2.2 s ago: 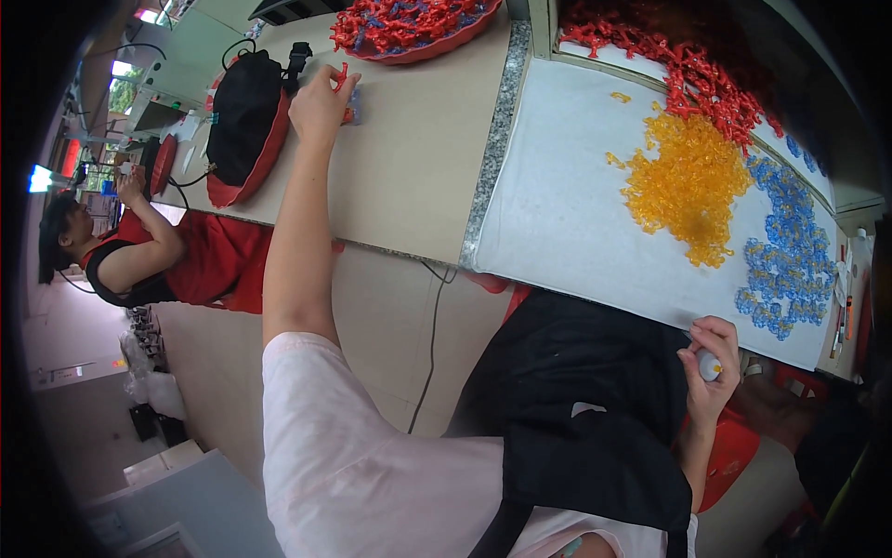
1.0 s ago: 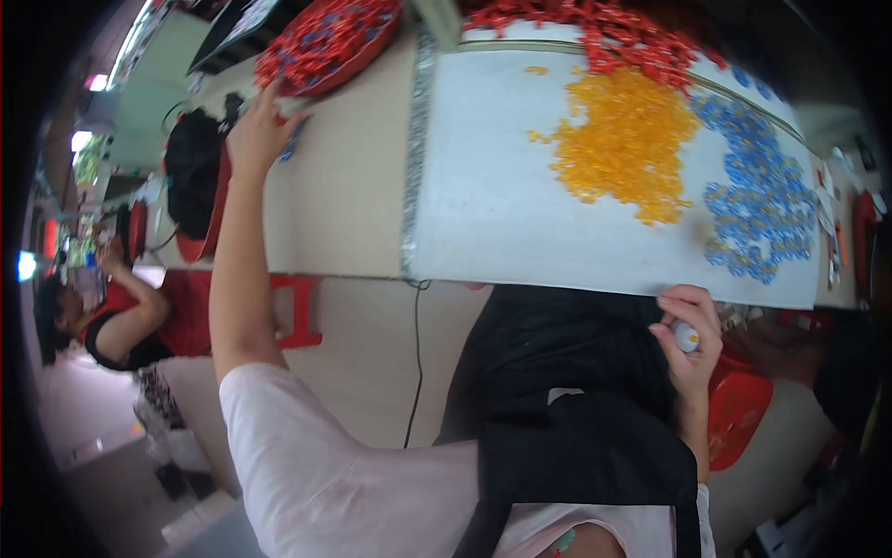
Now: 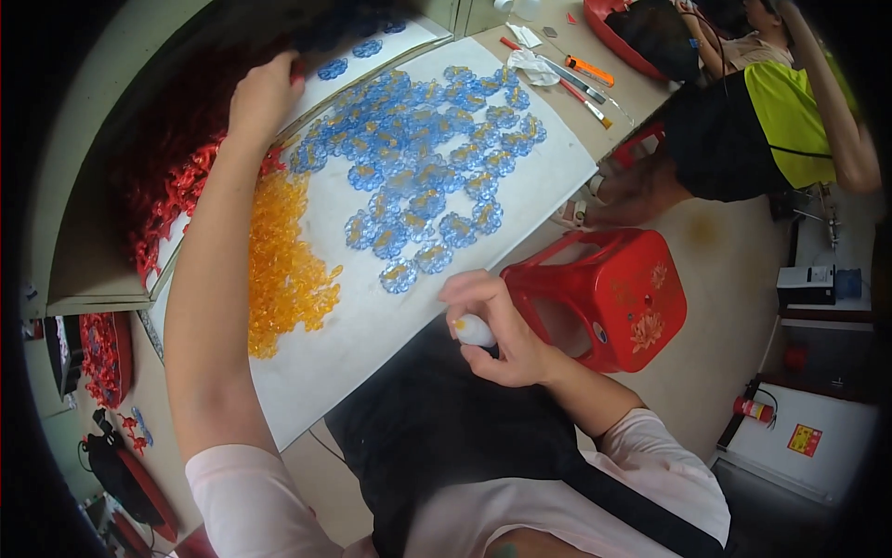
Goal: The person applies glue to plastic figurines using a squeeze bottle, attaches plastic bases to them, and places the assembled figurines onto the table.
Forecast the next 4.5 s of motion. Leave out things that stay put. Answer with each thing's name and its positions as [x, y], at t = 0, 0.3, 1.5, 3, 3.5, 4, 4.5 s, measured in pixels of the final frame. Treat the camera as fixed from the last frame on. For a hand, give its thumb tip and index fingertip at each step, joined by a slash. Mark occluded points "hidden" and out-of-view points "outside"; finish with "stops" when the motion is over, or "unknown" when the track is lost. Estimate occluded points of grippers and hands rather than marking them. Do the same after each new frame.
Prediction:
white glue squeeze bottle with yellow nozzle: [474, 331] [468, 328] [454, 441] [464, 422] [488, 148] [409, 89] [392, 312]
red plastic horse figurine: hidden [247, 189] [355, 391] [365, 383] [299, 385] [317, 373] [341, 366]
left hand: [299, 78]/[296, 58] [238, 199]/[243, 151] [362, 409]/[346, 371] [355, 397]/[355, 356] [293, 400]/[288, 362] [313, 390]/[307, 353] [335, 381]/[328, 346]
right hand: [463, 349]/[453, 302] [469, 348]/[446, 312] [441, 467]/[449, 429] [447, 444]/[460, 411] [464, 167]/[459, 133] [402, 118]/[403, 98] [362, 339]/[359, 318]

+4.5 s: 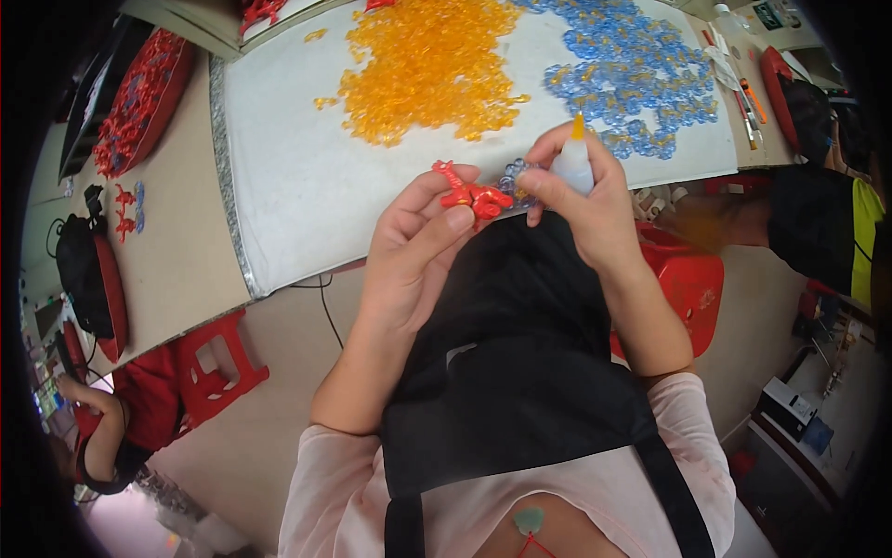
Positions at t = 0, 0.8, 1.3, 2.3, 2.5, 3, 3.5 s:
white glue squeeze bottle with yellow nozzle: [573, 165] [637, 248] [620, 239] [621, 246] [619, 251] [623, 262] [622, 272]
red plastic horse figurine: [474, 197] [499, 239] [521, 256] [522, 250] [522, 252] [529, 255] [532, 256]
translucent blue plastic base: [517, 183] [573, 270] [571, 280] [566, 277] [562, 280] [564, 287] [563, 294]
left hand: [461, 210]/[465, 170] [479, 241]/[503, 211] [508, 260]/[531, 238] [520, 254]/[533, 234] [519, 255]/[531, 238] [525, 257]/[539, 247] [531, 261]/[542, 247]
right hand: [522, 177]/[526, 155] [567, 279]/[581, 246] [578, 284]/[573, 251] [568, 287]/[567, 257] [567, 291]/[564, 262] [570, 297]/[565, 269] [572, 300]/[565, 274]

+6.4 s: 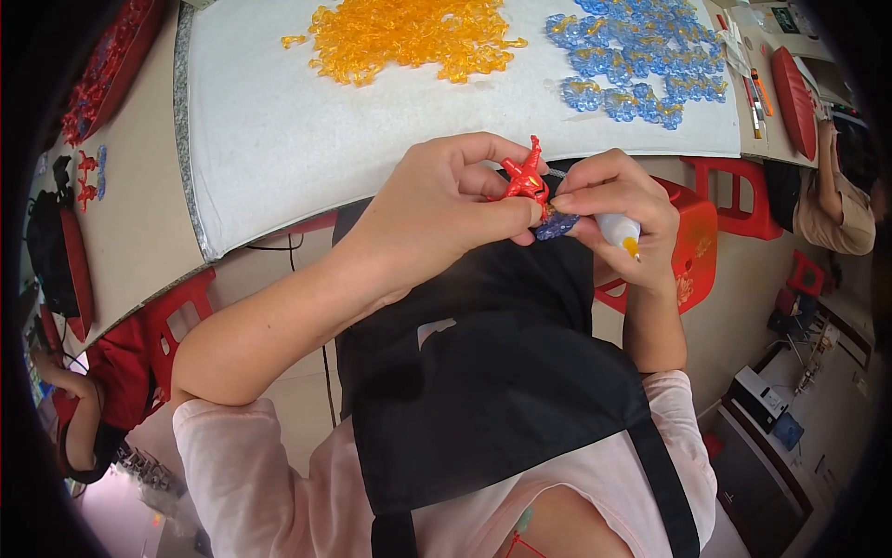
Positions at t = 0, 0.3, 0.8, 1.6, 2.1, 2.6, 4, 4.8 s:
white glue squeeze bottle with yellow nozzle: [619, 230] [602, 222] [597, 204] [605, 212] [606, 216] [628, 215] [696, 287] [660, 292]
red plastic horse figurine: hidden [504, 173] [100, 217] [91, 207] [86, 220] stops
translucent blue plastic base: [555, 225] [535, 217] [121, 192] [108, 198] [100, 213] stops
right hand: [559, 230]/[559, 203] [544, 223]/[540, 197] [536, 203]/[543, 166] [547, 211]/[551, 177] [559, 214]/[569, 178] [581, 215]/[593, 179] [638, 318]/[716, 269] [598, 315]/[684, 275]

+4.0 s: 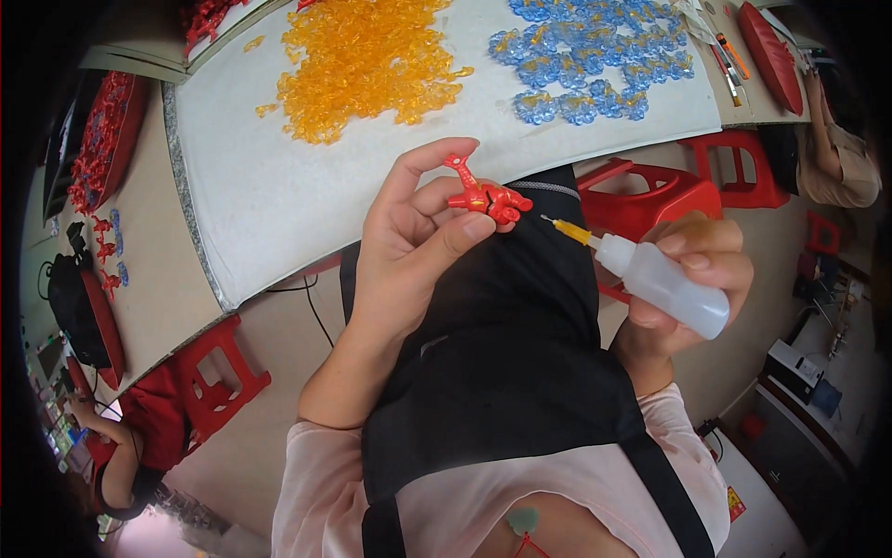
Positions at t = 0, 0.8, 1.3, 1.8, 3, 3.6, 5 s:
white glue squeeze bottle with yellow nozzle: [665, 285] [627, 296] [617, 293] [631, 291] [544, 61] [611, 84] [637, 225]
red plastic horse figurine: [488, 197] [493, 200] [492, 202] [490, 202] [342, 196] [386, 197] [519, 205]
translucent blue plastic base: hidden hidden hidden hidden hidden [527, 73] [564, 242]
left hand: [490, 220]/[465, 142] [496, 224]/[469, 143] [496, 226]/[470, 146] [495, 223]/[471, 148] [346, 211]/[319, 153] [385, 212]/[369, 147] [519, 222]/[518, 159]
right hand: [607, 325]/[686, 262] [568, 327]/[647, 275] [564, 328]/[636, 274] [584, 323]/[653, 269] [524, 64]/[526, 42] [546, 91]/[548, 70] [572, 248]/[576, 227]

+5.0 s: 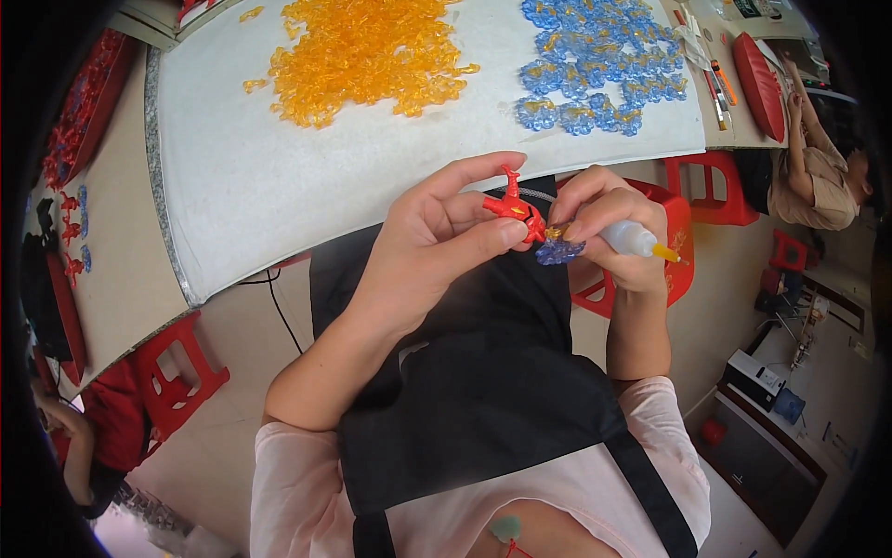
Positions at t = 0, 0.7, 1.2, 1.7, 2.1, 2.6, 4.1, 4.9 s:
white glue squeeze bottle with yellow nozzle: [631, 239] [630, 252] [595, 264] [621, 247] [614, 240] [617, 239] [588, 244] [603, 242]
red plastic horse figurine: [517, 211] [521, 218] [493, 229] [528, 202] [518, 199] [526, 197] [504, 196] [514, 200]
translucent blue plastic base: [559, 250] [562, 256] [535, 268] [559, 242] [551, 237] [555, 237] [528, 232] [542, 242]
left hand: [519, 228]/[517, 163] [524, 234]/[523, 176] [500, 241]/[494, 186] [537, 219]/[531, 168] [524, 223]/[525, 164] [531, 224]/[531, 167] [504, 223]/[520, 162] [519, 227]/[524, 171]
right hand: [565, 257]/[573, 236] [564, 264]/[561, 237] [552, 273]/[544, 253] [565, 244]/[563, 223] [556, 239]/[553, 219] [561, 232]/[557, 216] [539, 235]/[533, 215] [549, 240]/[542, 223]

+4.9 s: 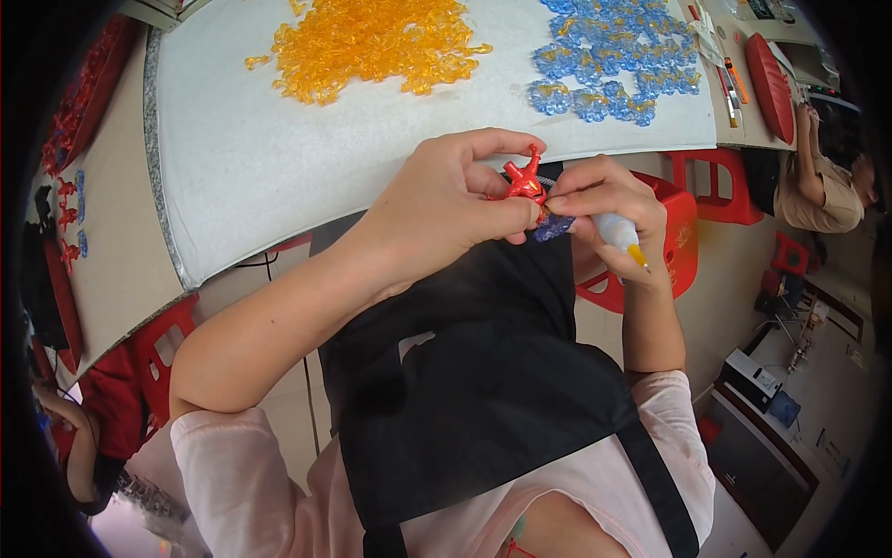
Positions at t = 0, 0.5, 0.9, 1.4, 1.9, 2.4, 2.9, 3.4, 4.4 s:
white glue squeeze bottle with yellow nozzle: [616, 230] [623, 234] [628, 237] [625, 239] [621, 241] [617, 243] [574, 234] [558, 219] [605, 227]
red plastic horse figurine: [525, 183] [530, 185] [534, 188] [527, 191] [523, 189] [518, 192] [365, 184] [77, 275] [47, 253]
translucent blue plastic base: [553, 227] [558, 230] [562, 233] [558, 235] [554, 235] [550, 236] [420, 185] [90, 266] [61, 240]
left hand: [531, 211]/[536, 153] [539, 212]/[540, 155] [543, 216]/[548, 156] [536, 221]/[542, 154] [538, 221]/[540, 154] [531, 224]/[536, 158] [399, 206]/[382, 110] [91, 275]/[59, 266] outside

